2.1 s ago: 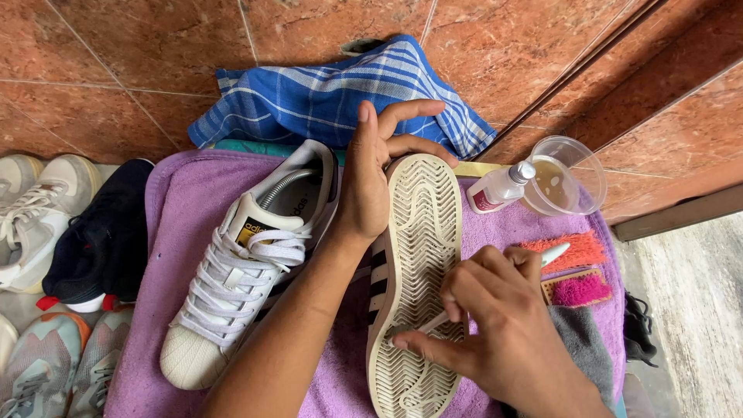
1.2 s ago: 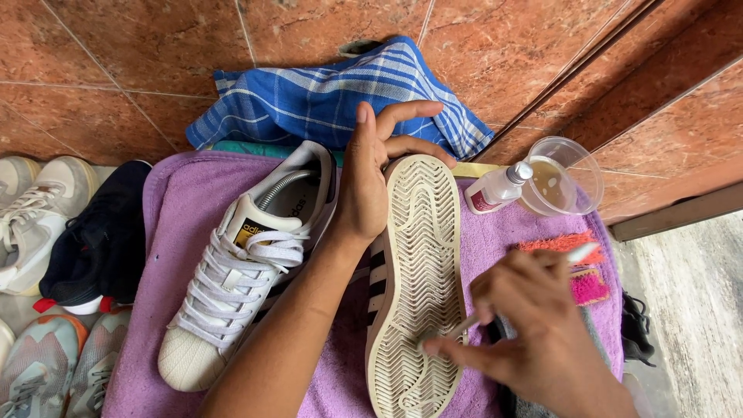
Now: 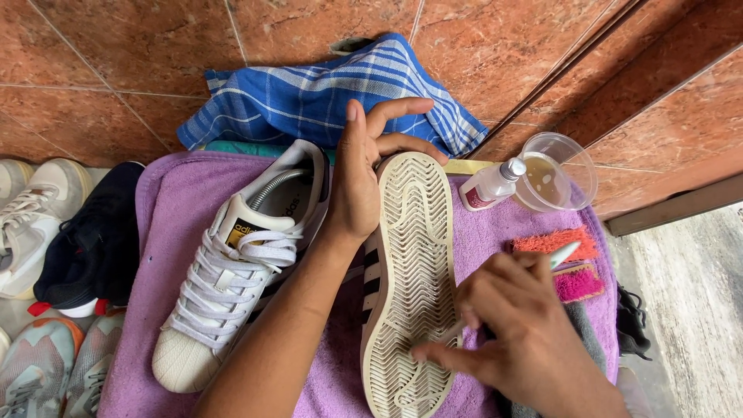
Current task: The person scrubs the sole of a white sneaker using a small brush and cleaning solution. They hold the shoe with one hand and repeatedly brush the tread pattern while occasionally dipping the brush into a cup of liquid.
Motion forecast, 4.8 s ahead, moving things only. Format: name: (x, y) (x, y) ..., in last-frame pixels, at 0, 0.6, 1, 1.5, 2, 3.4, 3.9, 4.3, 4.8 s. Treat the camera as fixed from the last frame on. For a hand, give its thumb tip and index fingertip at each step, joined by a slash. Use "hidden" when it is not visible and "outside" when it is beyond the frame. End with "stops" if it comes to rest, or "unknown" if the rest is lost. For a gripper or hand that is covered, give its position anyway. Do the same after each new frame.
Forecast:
white and teal toothbrush: (496, 301) (493, 309) (511, 321) (479, 337) (509, 284) (500, 244) (505, 218) (496, 185) (482, 191)
right hand: (413, 358)/(471, 327) (412, 371)/(476, 348) (430, 373)/(493, 358) (407, 393)/(465, 374) (427, 331)/(496, 319) (418, 288)/(475, 263) (427, 259)/(477, 229) (414, 206)/(473, 193) (400, 231)/(451, 209)

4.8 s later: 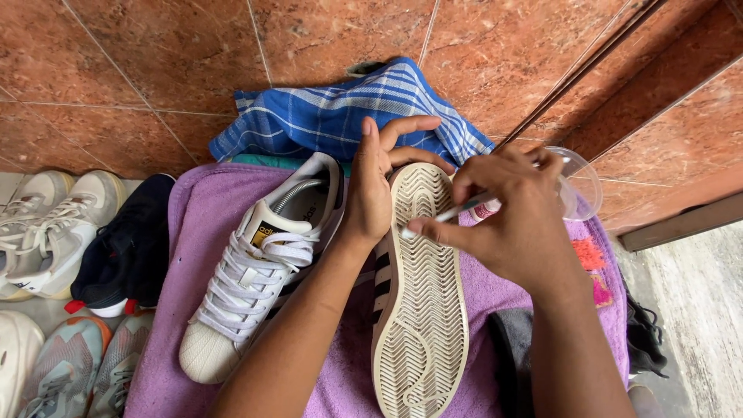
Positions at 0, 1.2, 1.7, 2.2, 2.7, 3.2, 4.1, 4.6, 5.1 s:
white and teal toothbrush: (484, 197) (492, 179) (510, 173) (505, 195) (499, 191) (484, 214) (498, 224) (521, 245) (510, 244)
right hand: (408, 234)/(455, 215) (418, 188)/(464, 183) (439, 161)/(487, 174) (432, 203)/(476, 200) (424, 219)/(471, 202) (413, 263)/(455, 235) (426, 277)/(473, 249) (451, 278)/(495, 260) (441, 284)/(493, 234)

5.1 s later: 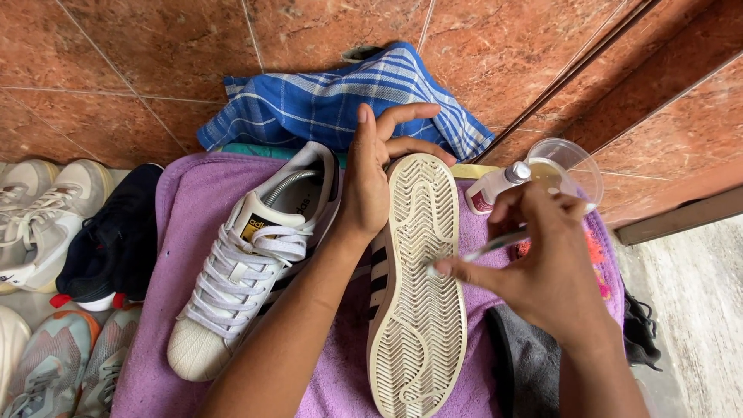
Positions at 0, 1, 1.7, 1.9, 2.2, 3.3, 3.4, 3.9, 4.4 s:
white and teal toothbrush: (511, 239) (495, 235) (495, 276) (487, 295) (470, 305) (463, 327) (453, 331) (490, 319) (490, 341)
left hand: (363, 108)/(440, 113) (363, 108)/(443, 113) (364, 110)/(440, 115) (364, 110)/(441, 116) (363, 110)/(440, 115) (361, 110)/(441, 114) (362, 111)/(440, 115) (359, 110)/(438, 114) (349, 100)/(427, 113)
right hand: (439, 280)/(493, 229) (425, 282)/(483, 233) (416, 329)/(475, 284) (403, 344)/(464, 308) (382, 351)/(442, 323) (376, 376)/(430, 348) (369, 383)/(420, 355) (407, 374)/(458, 338) (438, 361)/(492, 347)

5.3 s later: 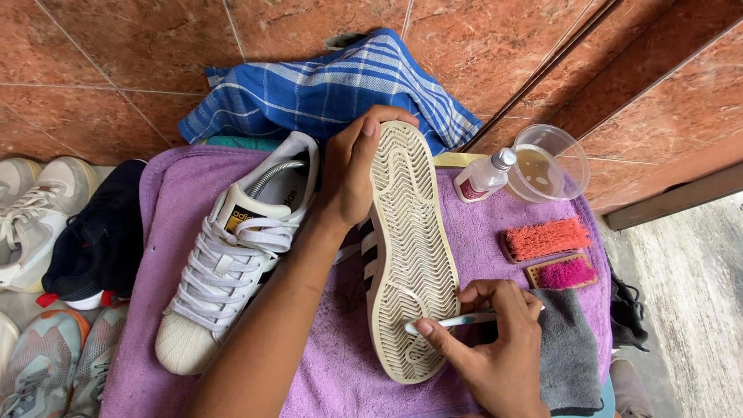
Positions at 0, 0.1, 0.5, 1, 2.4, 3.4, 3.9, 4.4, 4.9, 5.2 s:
white sneaker with cream herringbone sole: (411, 253) (408, 249) (406, 238) (408, 233) stops
white and teal toothbrush: (475, 318) (476, 316) (483, 323) (490, 320) (508, 313) (492, 318) (483, 316) (502, 317) (483, 322) (506, 318)
left hand: (369, 120)/(413, 127) (355, 113)/(402, 124) (336, 99)/(389, 114) (332, 100)/(390, 111) (325, 101)/(387, 116) stops
right hand: (420, 326)/(460, 306) (423, 323)/(467, 310) (422, 332)/(462, 327) (437, 319)/(475, 322) (437, 317)/(484, 322) (417, 341)/(462, 331) (410, 343)/(448, 329) (424, 336)/(467, 333) (404, 341)/(449, 334) (429, 334)/(473, 330)

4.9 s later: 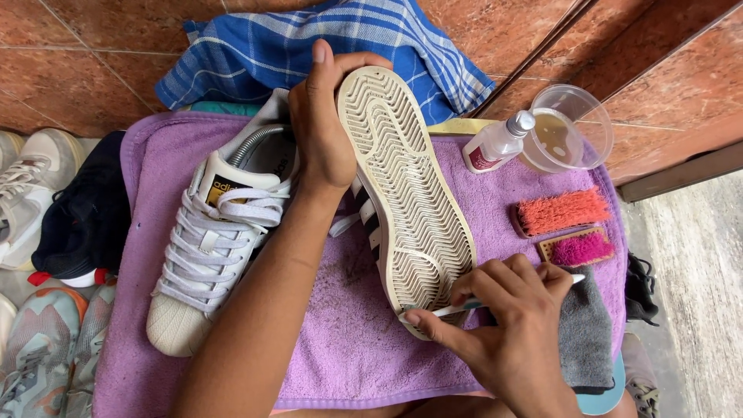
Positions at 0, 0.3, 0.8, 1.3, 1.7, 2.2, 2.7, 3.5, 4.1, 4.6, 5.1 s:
white and teal toothbrush: (492, 301) (517, 297) (521, 294) (523, 284) (513, 287) (497, 285) (496, 284) (511, 267) (485, 256) (488, 255) (493, 256)
right hand: (406, 320)/(455, 313) (433, 313)/(481, 309) (437, 316)/(482, 303) (438, 299)/(487, 293) (428, 315)/(470, 305) (410, 308)/(455, 300) (410, 325)/(455, 307) (426, 285)/(472, 285) (402, 288)/(448, 277) stops

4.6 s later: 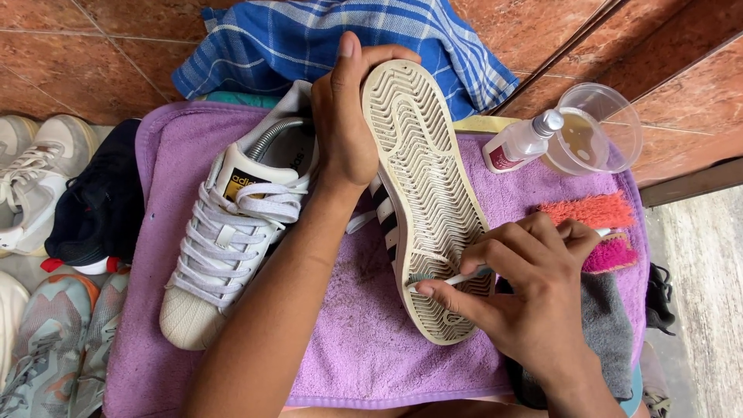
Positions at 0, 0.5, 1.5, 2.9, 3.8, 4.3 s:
white and teal toothbrush: (509, 260) (514, 260) (534, 265) (658, 155) (582, 261) (541, 298)
right hand: (421, 290)/(466, 280) (420, 286)/(468, 278) (462, 287)/(504, 275) (664, 159)/(650, 139) (585, 275)/(563, 258) (484, 322)/(501, 307)

